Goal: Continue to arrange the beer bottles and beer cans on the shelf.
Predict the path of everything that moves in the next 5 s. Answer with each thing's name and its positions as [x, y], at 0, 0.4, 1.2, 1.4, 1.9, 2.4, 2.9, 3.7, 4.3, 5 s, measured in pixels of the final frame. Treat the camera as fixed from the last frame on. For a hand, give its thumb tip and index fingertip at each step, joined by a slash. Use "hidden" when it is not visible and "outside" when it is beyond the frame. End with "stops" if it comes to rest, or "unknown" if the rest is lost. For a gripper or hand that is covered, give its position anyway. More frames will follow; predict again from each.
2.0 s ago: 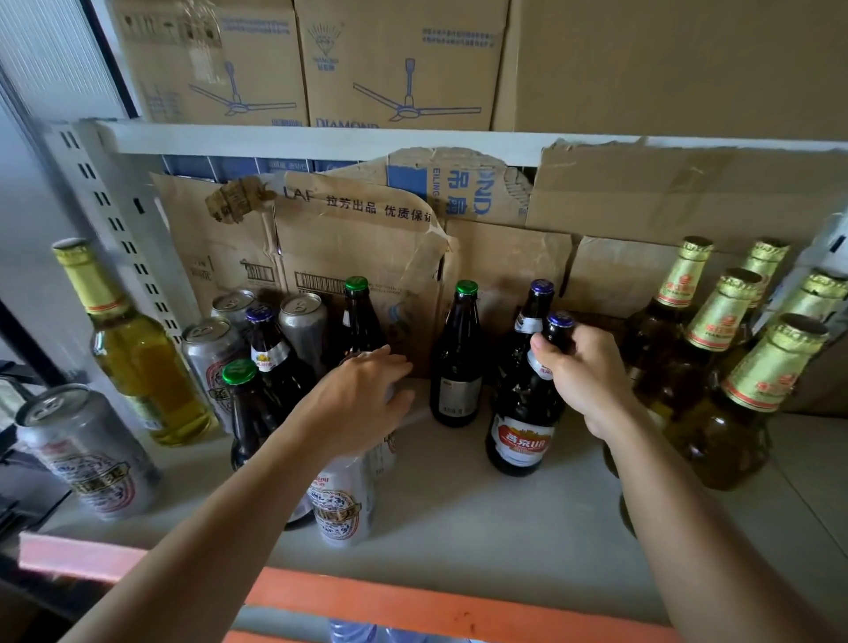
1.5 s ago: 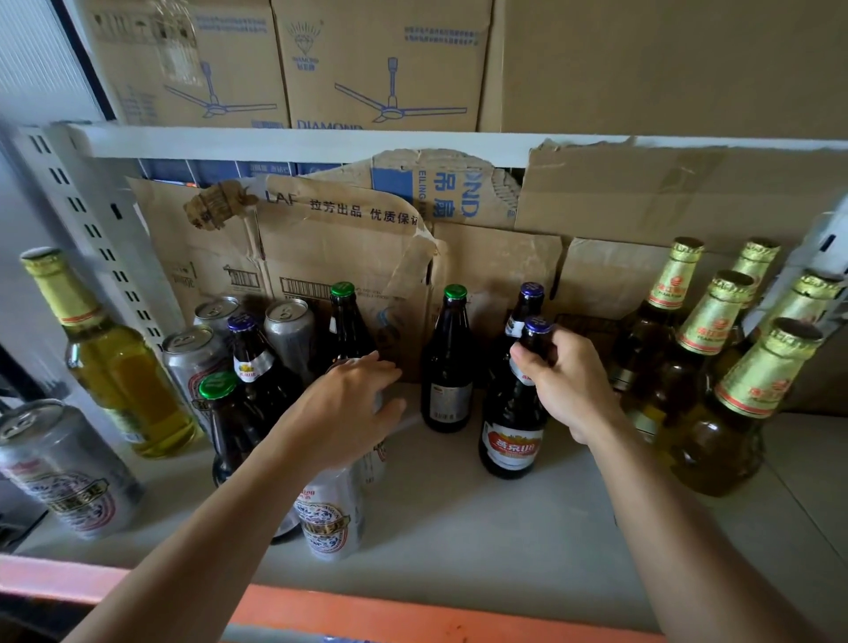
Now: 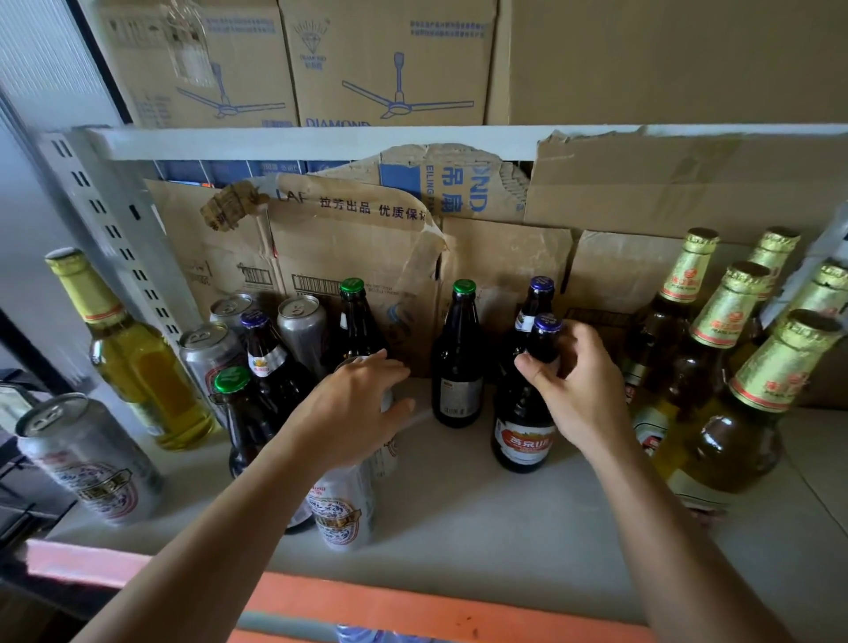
left hand: [413, 392]/[410, 351] [388, 376]/[386, 398] [219, 514]/[248, 506] [185, 529]/[218, 521] [183, 550]/[192, 562] [225, 528]/[248, 533] [317, 469]/[332, 468] [394, 400]/[398, 348] [399, 392]/[397, 347] [400, 393]/[398, 348]
right hand: [522, 353]/[548, 326] [507, 360]/[509, 348] [390, 395]/[388, 398] [366, 375]/[355, 377] [297, 382]/[289, 384] [429, 385]/[414, 381] [439, 466]/[429, 467] [455, 391]/[443, 390] [433, 294]/[473, 310] [446, 290]/[476, 301]

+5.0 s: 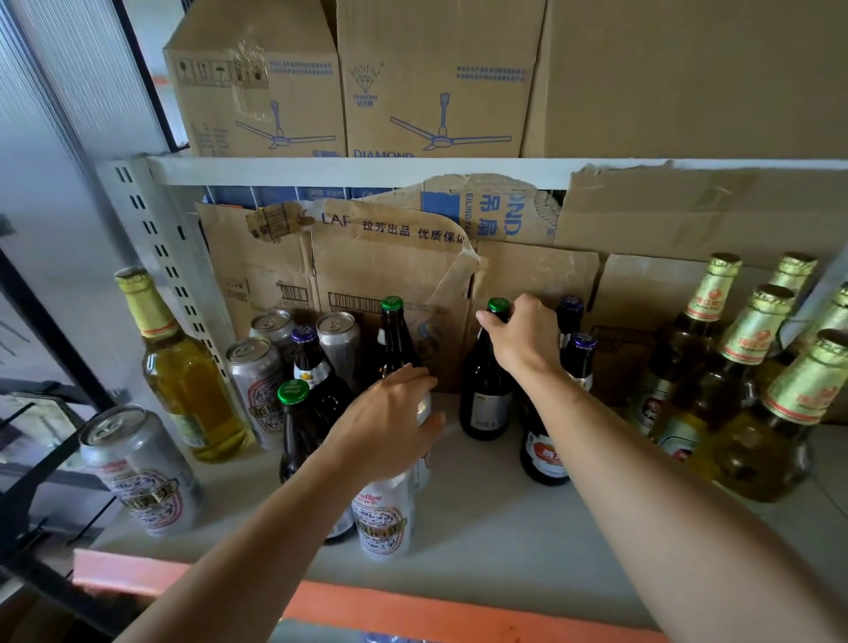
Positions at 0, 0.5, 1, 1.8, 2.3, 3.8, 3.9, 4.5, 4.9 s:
brown beer bottle with green cap: [486, 378] [484, 381] [490, 375] [491, 371] [490, 371] [475, 363] stops
left hand: [443, 406]/[438, 363] [441, 405]/[436, 362] [441, 403]/[438, 359] [442, 402]/[437, 360] [442, 402]/[437, 359] [442, 440]/[439, 446] [437, 471]/[441, 474] [330, 546]/[349, 546] [270, 561]/[280, 566]
right hand: [481, 308]/[508, 318] [472, 312]/[508, 318] [487, 311]/[510, 320] [490, 308]/[511, 312] [481, 306]/[503, 313] [467, 497]/[472, 515] [467, 500]/[470, 519] [434, 515]/[428, 547] [321, 400]/[329, 386]

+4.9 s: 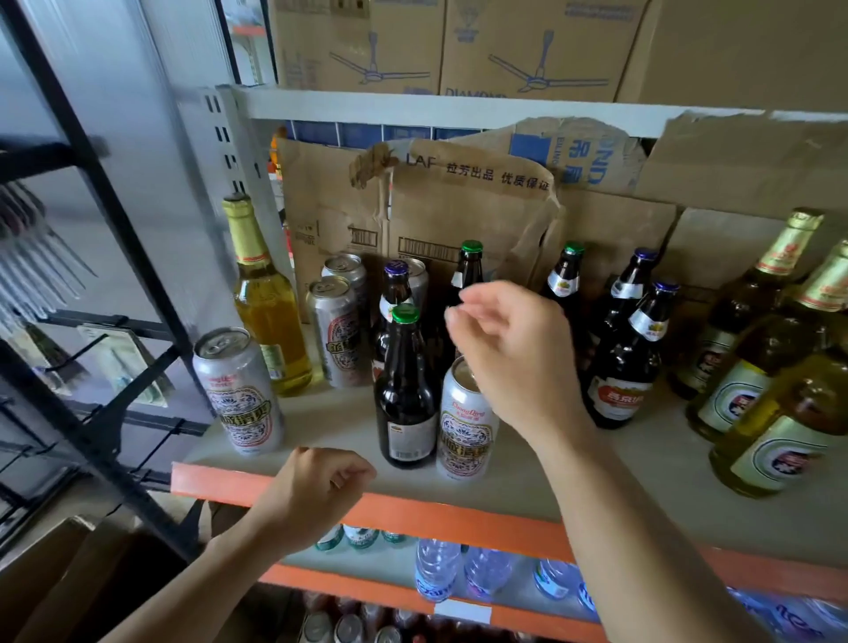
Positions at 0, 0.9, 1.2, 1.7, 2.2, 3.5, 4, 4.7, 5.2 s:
brown beer bottle with green cap: [405, 395] [373, 390] [380, 400] [481, 395] [568, 392] [581, 355] [566, 353] stops
left hand: [370, 471]/[377, 478] [338, 504]/[337, 432] [350, 542]/[387, 471] [494, 534]/[442, 441] [581, 529]/[557, 453] [591, 499]/[554, 462] [542, 499]/[545, 481] [514, 368]/[506, 332] [510, 371]/[505, 344]
right hand: [452, 312]/[454, 303] [377, 292]/[401, 311] [383, 257]/[380, 258] [492, 246]/[498, 263] [587, 244]/[584, 256] [580, 272]/[590, 288] [566, 282]/[574, 289] [570, 285]/[576, 287] [567, 292]/[576, 278]

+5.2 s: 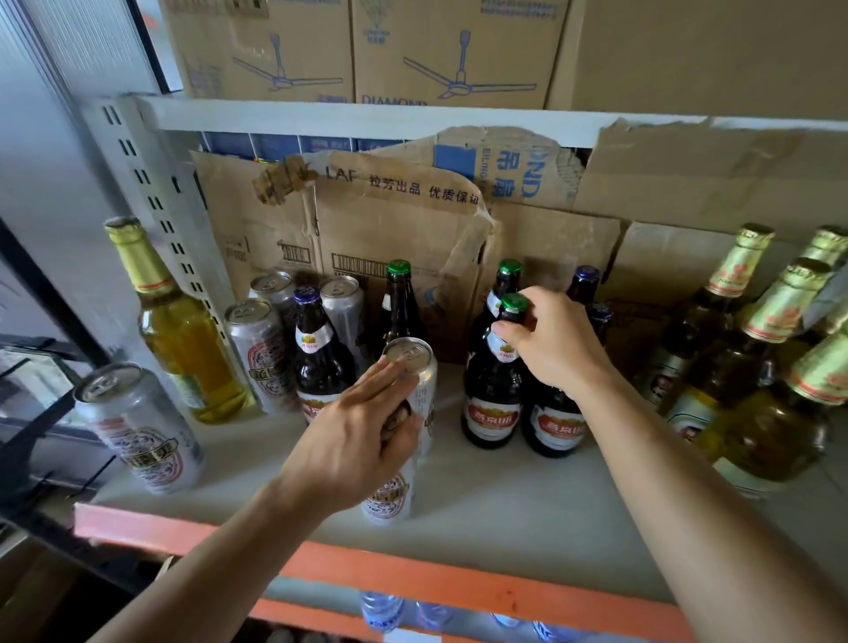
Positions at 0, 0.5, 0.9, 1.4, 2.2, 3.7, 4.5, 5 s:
brown beer bottle with blue cap: [322, 363] [322, 363] [322, 363] [317, 373] [286, 402] [388, 444] [567, 459] [610, 456]
left hand: [415, 414]/[421, 379] [370, 438]/[357, 381] [299, 473]/[301, 442] [281, 495]/[276, 475] [259, 513]/[278, 435] [364, 596]/[380, 515] [561, 598]/[543, 503] [549, 545]/[524, 482]
right hand: [495, 319]/[508, 302] [469, 283]/[468, 266] [347, 317]/[350, 299] [285, 321]/[299, 315] [247, 296]/[272, 307] [397, 264]/[403, 293] [594, 325]/[594, 355] [623, 356]/[659, 390]

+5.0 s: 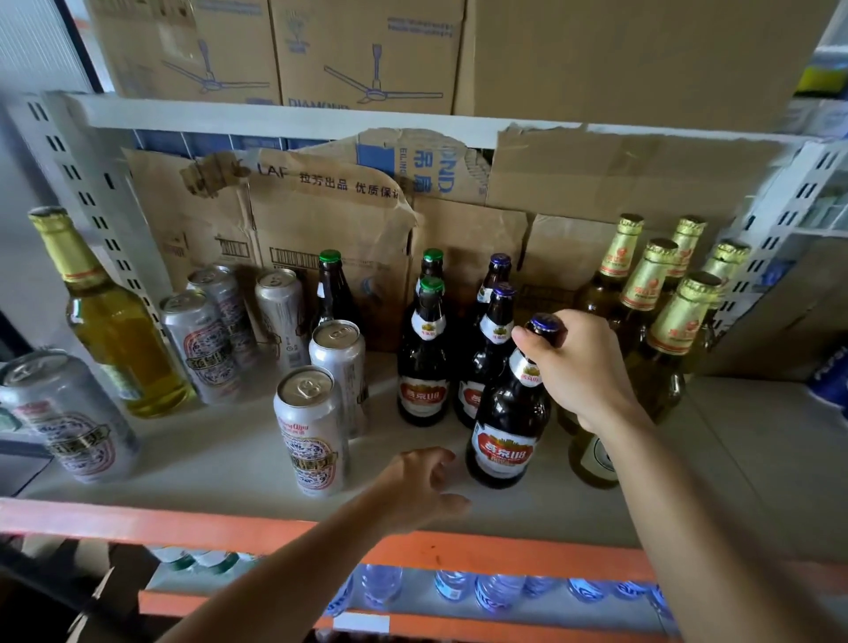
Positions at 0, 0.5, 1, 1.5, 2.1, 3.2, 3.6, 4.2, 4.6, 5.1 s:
brown beer bottle with blue cap: [511, 412] [502, 411] [496, 411] [494, 408] [483, 417] stops
silver beer can: [311, 432] [311, 432] [311, 432] [311, 432] [311, 432] [309, 435] [281, 416] [223, 414] [211, 416] [164, 398]
left hand: [469, 502]/[452, 452] [469, 490]/[455, 458] [487, 481]/[467, 444] [478, 471]/[461, 447] [463, 496]/[450, 465] [230, 488]/[241, 489] [227, 510]/[244, 452] [150, 523]/[204, 477] [153, 518]/[189, 477] [135, 500]/[145, 455]
right hand: [517, 324]/[543, 350] [494, 342]/[507, 341] [491, 343]/[508, 341] [487, 348]/[506, 343] [523, 300]/[534, 279] [267, 401]/[306, 369] [245, 371]/[270, 348] [209, 305]/[212, 333] [193, 321]/[197, 349] [123, 347]/[161, 339]

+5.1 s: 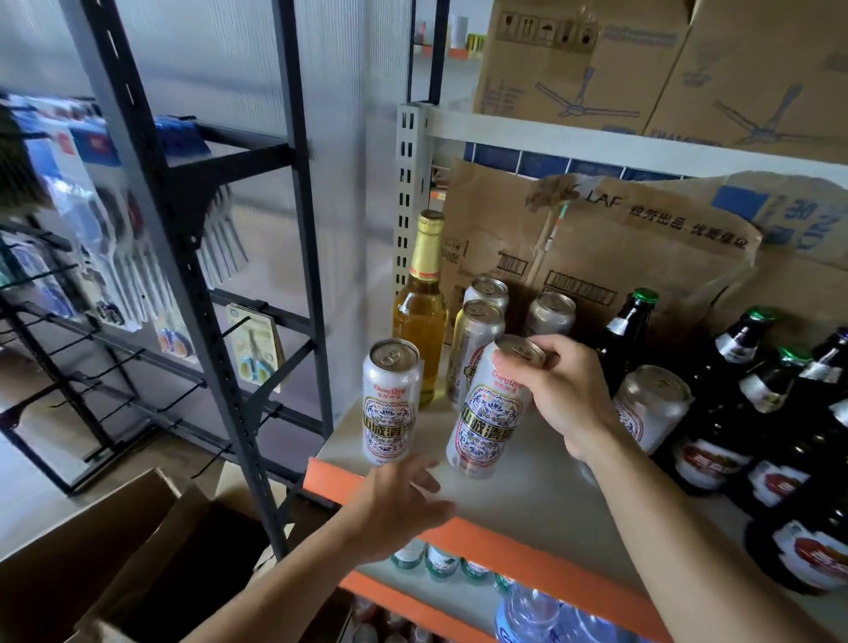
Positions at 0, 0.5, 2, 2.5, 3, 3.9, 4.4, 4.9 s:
silver beer can: [492, 408] [460, 396] [470, 392] stops
silver beer can: [641, 418] [641, 418] [634, 423] [619, 449] [568, 450] [558, 456] [526, 445] [461, 445]
left hand: [453, 502]/[443, 454] [421, 503]/[425, 492] [540, 500]/[545, 499] [605, 544]/[614, 513] [542, 551]/[555, 513] [539, 528]/[539, 508] [502, 515]/[487, 493] [431, 501]/[429, 503]
right hand: [488, 356]/[504, 352] [440, 365]/[468, 339] [630, 393]/[656, 378] [677, 374]/[652, 387] [652, 373]/[602, 368] [612, 374]/[583, 371] [535, 391]/[546, 385] [439, 415]/[470, 384]

